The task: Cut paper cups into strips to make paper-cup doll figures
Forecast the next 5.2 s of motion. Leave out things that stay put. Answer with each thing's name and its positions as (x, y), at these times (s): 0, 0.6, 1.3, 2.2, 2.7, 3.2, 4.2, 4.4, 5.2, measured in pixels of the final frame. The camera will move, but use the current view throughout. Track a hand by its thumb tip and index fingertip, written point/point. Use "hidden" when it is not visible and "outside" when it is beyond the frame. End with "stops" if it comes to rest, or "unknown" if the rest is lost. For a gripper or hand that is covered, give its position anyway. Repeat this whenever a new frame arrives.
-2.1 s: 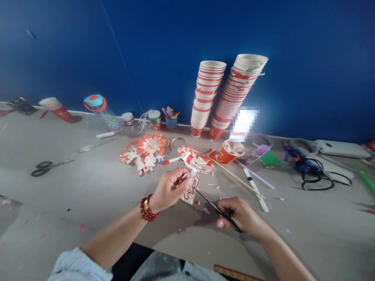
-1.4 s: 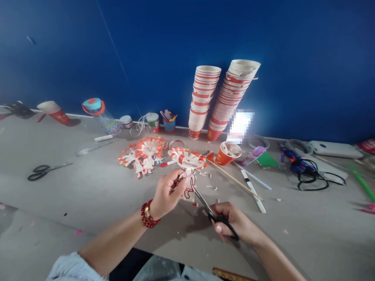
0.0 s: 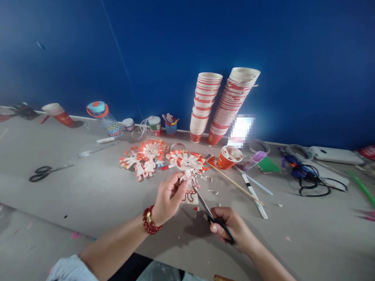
black-handled scissors: (212, 216) (213, 218) (212, 217) (211, 217) (211, 217) (211, 216) (218, 216) (218, 217) (221, 219)
left hand: (188, 183)/(190, 180) (190, 184)/(192, 180) (190, 185)/(194, 183) (192, 186)/(194, 184) (193, 188)/(196, 187) (193, 188)/(198, 182) (186, 183)/(185, 186) (187, 183)/(187, 185) (189, 185)/(191, 186)
right hand: (210, 228)/(217, 230) (209, 226)/(217, 230) (209, 226)/(221, 228) (207, 227)/(217, 229) (205, 225)/(216, 229) (202, 223)/(217, 226) (216, 228)/(225, 230) (215, 229)/(226, 231) (221, 231)/(230, 234)

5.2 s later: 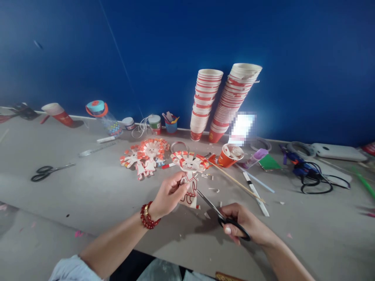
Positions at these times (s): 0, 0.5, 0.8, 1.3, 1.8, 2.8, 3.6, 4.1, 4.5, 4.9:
paper-cup doll with red-tipped fringe: (190, 173) (192, 177) (192, 177) (192, 177) (193, 179) (196, 180) (197, 182) (192, 174) (190, 174) (188, 173)
left hand: (190, 183)/(192, 184) (191, 186)/(195, 188) (191, 186)/(193, 188) (190, 187)/(193, 188) (190, 187)/(192, 188) (192, 191)/(190, 196) (194, 192)/(195, 196) (193, 187)/(192, 189) stops
right hand: (223, 229)/(231, 231) (222, 233)/(235, 233) (218, 233)/(238, 231) (218, 231)/(238, 226) (219, 229)/(239, 222) (227, 233)/(239, 233) (223, 234)/(242, 225) (228, 233)/(239, 232) (220, 230)/(228, 230) (212, 228)/(220, 233)

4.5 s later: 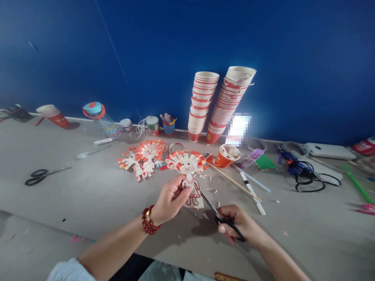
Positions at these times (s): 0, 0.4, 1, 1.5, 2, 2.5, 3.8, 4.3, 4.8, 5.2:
left hand: (192, 188)/(191, 188) (190, 188)/(190, 188) (191, 188)/(190, 189) (190, 188)/(189, 188) (190, 188)/(189, 188) (193, 190)/(189, 193) (197, 195)/(196, 195) (198, 196)/(196, 194) (198, 195)/(198, 193) (196, 193)/(194, 195)
right hand: (219, 230)/(227, 229) (211, 228)/(219, 233) (209, 229)/(219, 231) (210, 226)/(219, 230) (210, 226)/(221, 230) (209, 227)/(220, 229) (211, 225)/(224, 228) (210, 224)/(224, 227) (210, 225)/(225, 227) (207, 223)/(224, 226)

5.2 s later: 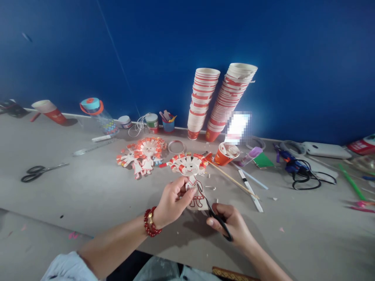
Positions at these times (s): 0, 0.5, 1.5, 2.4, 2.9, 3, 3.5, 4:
paper-cup doll with red-tipped fringe: (191, 176) (191, 177) (187, 174) (186, 174) (182, 171) (178, 169) (178, 169) (177, 173)
black-handled scissors: (212, 214) (211, 213) (212, 217) (210, 191) (198, 190) (196, 190) (203, 198) (196, 207)
left hand: (195, 190)/(193, 192) (195, 189)/(191, 192) (192, 185)/(187, 189) (189, 185)/(187, 187) (185, 178)/(185, 178) (183, 177)/(184, 175) (181, 174)/(177, 175) (182, 178)/(183, 180)
right hand: (206, 219)/(222, 223) (205, 219)/(223, 223) (210, 229)/(215, 227) (198, 192)/(204, 189) (191, 191)/(196, 190) (190, 193)/(195, 192) (196, 206)/(205, 207) (186, 216)/(190, 218)

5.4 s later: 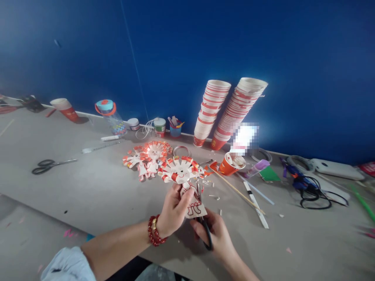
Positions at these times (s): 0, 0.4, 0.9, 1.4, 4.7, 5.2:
paper-cup doll with red-tipped fringe: (185, 183) (185, 182) (191, 186) (195, 188) (181, 188) (184, 196)
black-handled scissors: (202, 215) (212, 211) (226, 213) (238, 212) (202, 205) (207, 209)
left hand: (191, 188)/(193, 191) (190, 188)/(191, 188) (201, 202)/(200, 201) (195, 193)/(203, 202) (180, 202)/(187, 199) (175, 169)/(187, 176)
right hand: (188, 222)/(196, 224) (198, 215)/(199, 214) (205, 213)/(212, 207) (220, 207)/(223, 203) (199, 218)/(198, 217) (204, 225)/(207, 221)

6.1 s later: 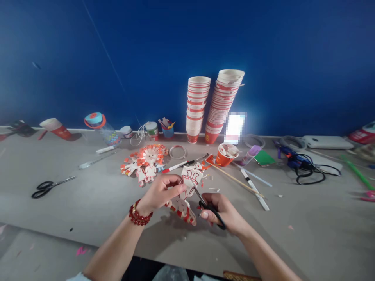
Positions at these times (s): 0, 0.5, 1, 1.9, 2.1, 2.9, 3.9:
paper-cup doll with red-tipped fringe: (186, 194) (187, 196) (189, 204) (191, 210) (192, 210) (193, 211) (198, 212)
left hand: (186, 186)/(176, 194) (186, 186)/(178, 195) (190, 189)/(189, 197) (192, 189)/(192, 195) (192, 188)/(191, 195) (192, 189)/(193, 197) (194, 192)/(197, 199)
right hand: (201, 214)/(210, 212) (201, 214)/(208, 213) (204, 214)/(204, 213) (212, 210)/(205, 216) (211, 209)/(204, 215) (203, 210)/(203, 214) (207, 215)/(204, 216)

